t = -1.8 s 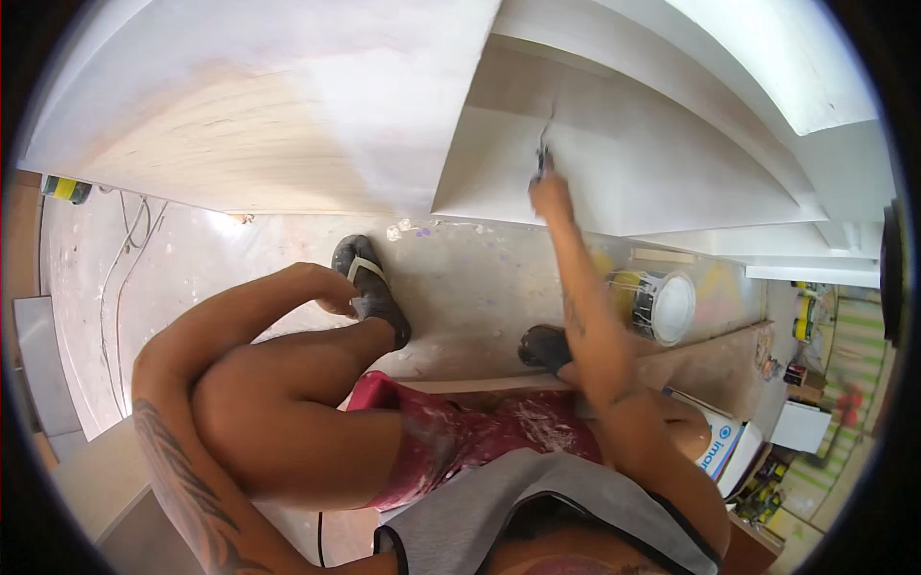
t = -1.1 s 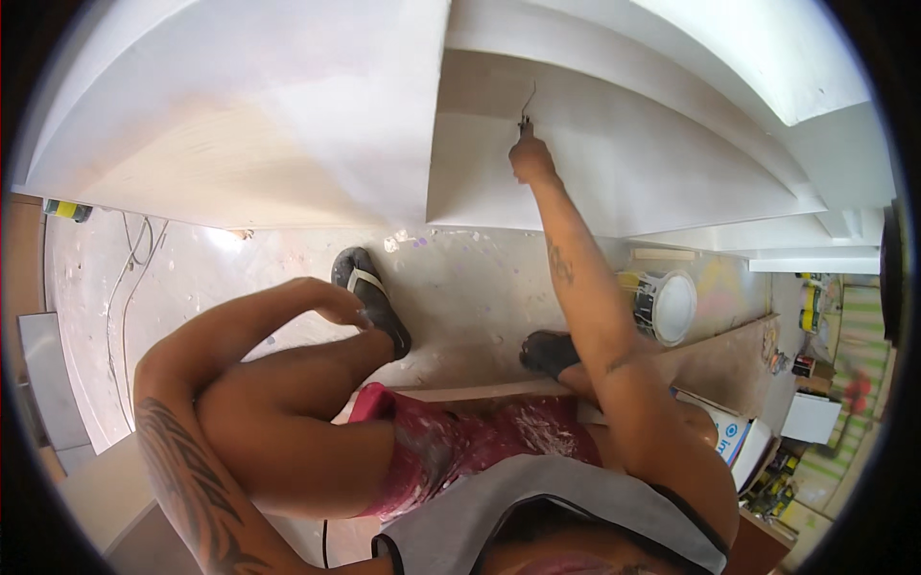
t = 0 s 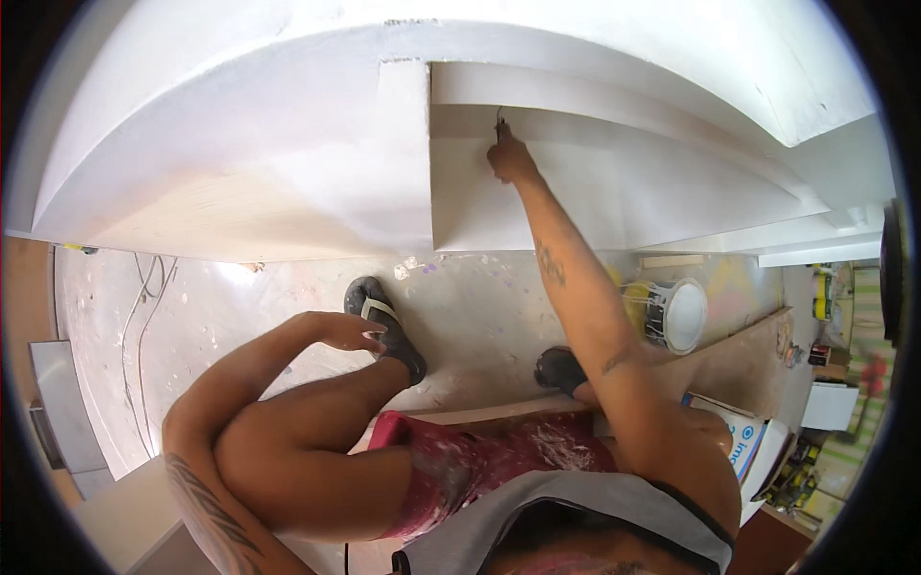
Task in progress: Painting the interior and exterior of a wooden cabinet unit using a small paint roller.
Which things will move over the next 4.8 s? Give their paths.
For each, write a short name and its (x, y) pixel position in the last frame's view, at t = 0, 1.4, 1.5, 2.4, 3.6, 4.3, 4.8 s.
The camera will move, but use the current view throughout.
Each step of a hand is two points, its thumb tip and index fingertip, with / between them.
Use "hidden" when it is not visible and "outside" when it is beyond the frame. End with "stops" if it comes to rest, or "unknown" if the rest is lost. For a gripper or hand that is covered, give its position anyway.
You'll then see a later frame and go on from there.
small paint roller: (499, 118) (495, 123) (502, 153) (529, 218) (539, 137) (543, 192) (529, 123)
left hand: (383, 353)/(380, 328) (371, 353)/(383, 329) (370, 356)/(384, 329) (355, 348)/(360, 318) (369, 360)/(371, 332) (357, 349)/(357, 326) (368, 350)/(370, 325)
right hand: (496, 151)/(505, 128) (496, 143)/(490, 141) (498, 201)/(500, 182) (521, 284)/(534, 259) (538, 176)/(545, 161) (543, 245)/(550, 223) (526, 158)/(527, 144)

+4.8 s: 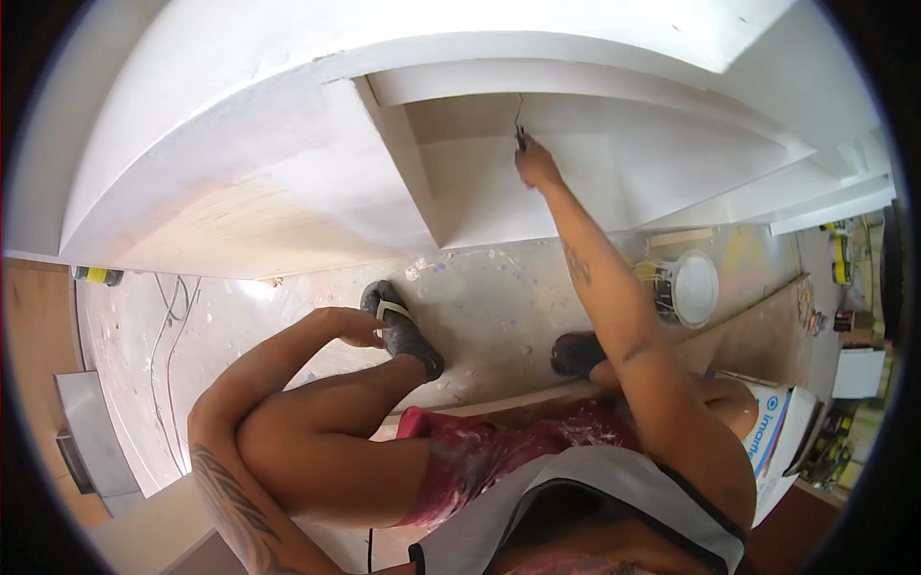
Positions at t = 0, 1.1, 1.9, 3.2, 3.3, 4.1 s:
small paint roller: (518, 118) (579, 248) (554, 115) (588, 179) (589, 193) (728, 319)
left hand: (385, 349)/(386, 326) (384, 346)/(386, 323) (390, 350)/(390, 332) (385, 346)/(387, 322) (383, 348)/(386, 325) (352, 316)/(350, 297)
right hand: (519, 152)/(519, 138) (580, 309)/(587, 282) (555, 139)/(556, 131) (588, 222)/(591, 214) (591, 239)/(594, 230) (738, 368)/(740, 356)

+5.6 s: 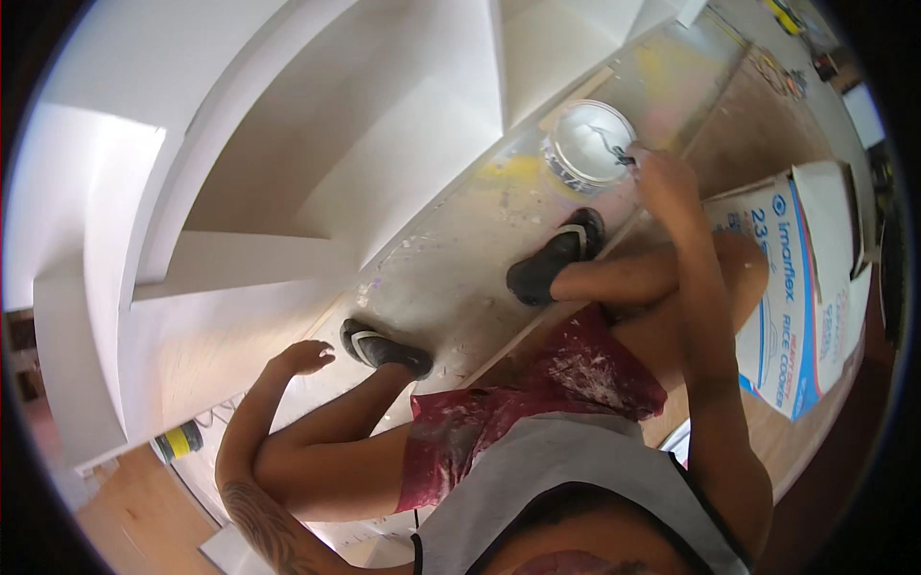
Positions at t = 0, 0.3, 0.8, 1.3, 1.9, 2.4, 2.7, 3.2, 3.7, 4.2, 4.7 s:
small paint roller: (606, 142) (616, 149) (614, 145) (610, 144) (616, 146) (617, 148) (625, 149) (627, 150) (624, 148) (617, 150) (631, 148)
right hand: (642, 168)/(639, 156) (643, 172)/(641, 158) (646, 172)/(644, 160) (643, 170)/(640, 158) (648, 174)/(643, 161) (652, 178)/(644, 158) (653, 180)/(651, 159) (653, 184)/(651, 161) (655, 182)/(654, 159) (655, 182)/(645, 161) (686, 208)/(684, 185)

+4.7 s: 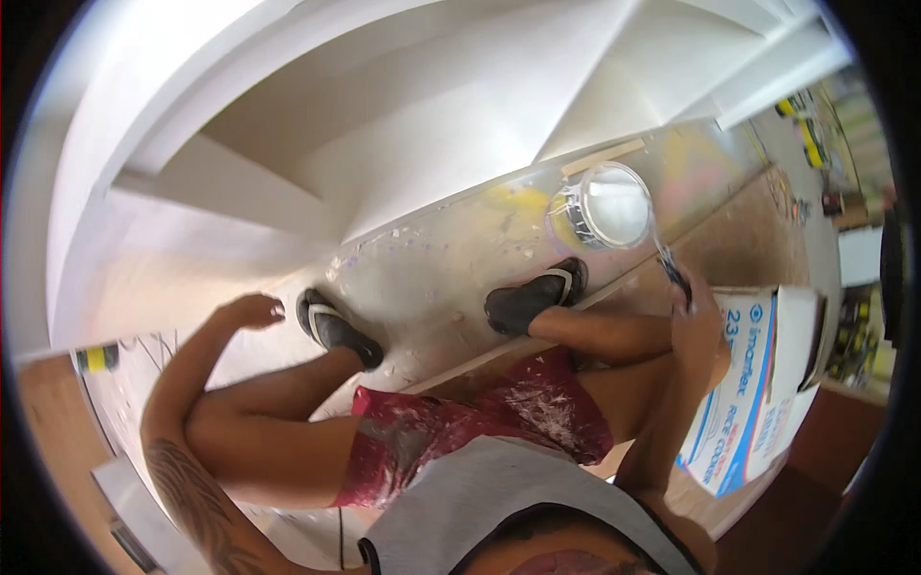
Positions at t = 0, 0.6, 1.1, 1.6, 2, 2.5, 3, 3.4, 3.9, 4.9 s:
small paint roller: (652, 223) (405, 223) (349, 139) (353, 152) (371, 197) (326, 129) (339, 167) (329, 139) (334, 166) (337, 128)
left hand: (284, 321)/(281, 313) (297, 333)/(296, 323) (323, 347)/(328, 344) (310, 346)/(310, 339) (318, 355)/(320, 347) (316, 344)/(318, 336) (312, 363)/(311, 356) (316, 349)/(317, 339) (307, 350)/(307, 341) (318, 344)/(320, 335)
right hand: (681, 290)/(686, 271) (432, 282)/(439, 272) (361, 180)/(363, 186) (357, 189)/(359, 197) (379, 239)/(385, 250) (330, 150)/(335, 158) (347, 208)/(352, 214) (330, 156)/(336, 162) (339, 204)/(343, 210) (336, 138)/(340, 148)

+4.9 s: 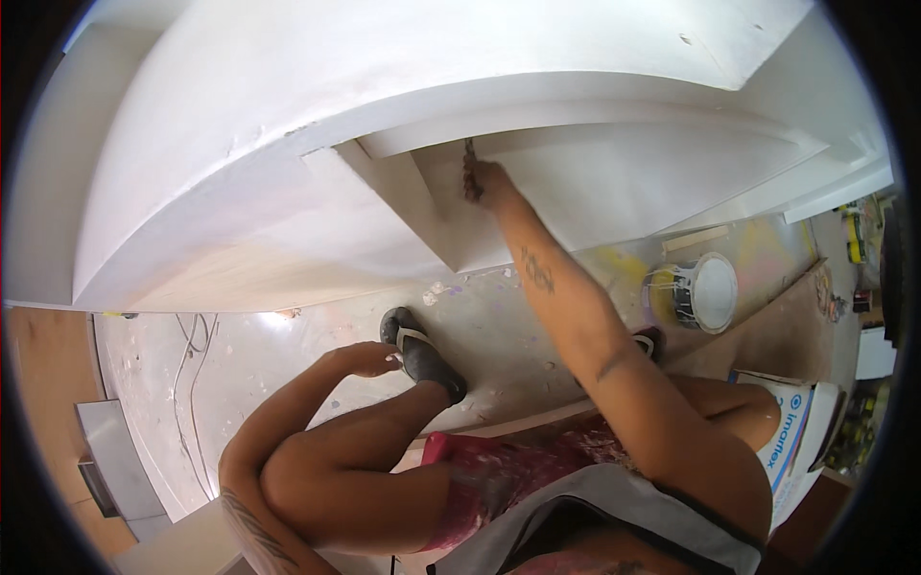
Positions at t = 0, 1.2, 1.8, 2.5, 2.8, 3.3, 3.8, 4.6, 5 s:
small paint roller: (469, 148) (502, 153) (533, 210) (529, 262) (516, 287) (501, 278) (498, 269) (502, 290) (505, 279)
left hand: (399, 366)/(398, 356) (396, 378)/(394, 370) (390, 373)/(388, 367) (385, 379)/(383, 372) (381, 373)/(381, 364) (388, 368)/(389, 351) (395, 374)/(396, 360) (391, 367)/(395, 350) (393, 368)/(396, 350)
right hand: (466, 158)/(468, 170) (515, 186)/(513, 198) (545, 247)/(541, 260) (535, 320)/(527, 329) (531, 345)/(521, 345) (508, 333)/(500, 333) (503, 333)/(495, 328) (504, 354)/(509, 360) (505, 341)/(507, 349)

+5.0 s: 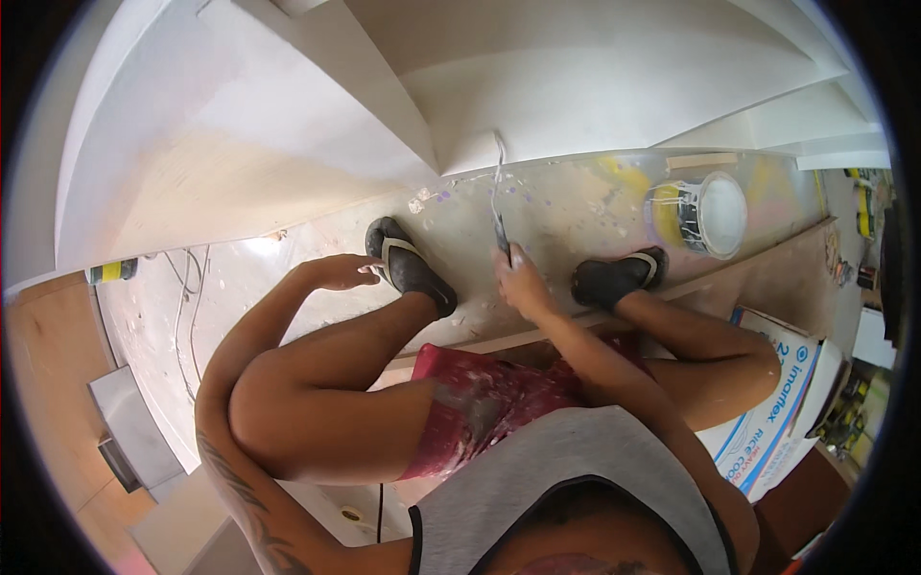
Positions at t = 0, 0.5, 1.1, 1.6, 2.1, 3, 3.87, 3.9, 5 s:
small paint roller: (495, 183) (507, 208) (476, 145) (456, 35) (533, 196) (526, 101) (574, 98) (575, 108) (784, 149)
left hand: (378, 281)/(382, 263) (376, 282)/(379, 265) (380, 282)/(380, 270) (389, 284)/(389, 272) (372, 285)/(369, 273) (392, 275)/(394, 254) (377, 257)/(381, 238) (378, 259)/(383, 240) (368, 246)/(364, 232)
right hand: (495, 249)/(498, 258) (507, 276)/(508, 286) (473, 201)/(477, 214) (453, 58)/(455, 71) (540, 265)/(534, 280) (526, 156)/(531, 180) (578, 138)/(568, 159) (577, 155)/(568, 176) (749, 227)/(729, 216)

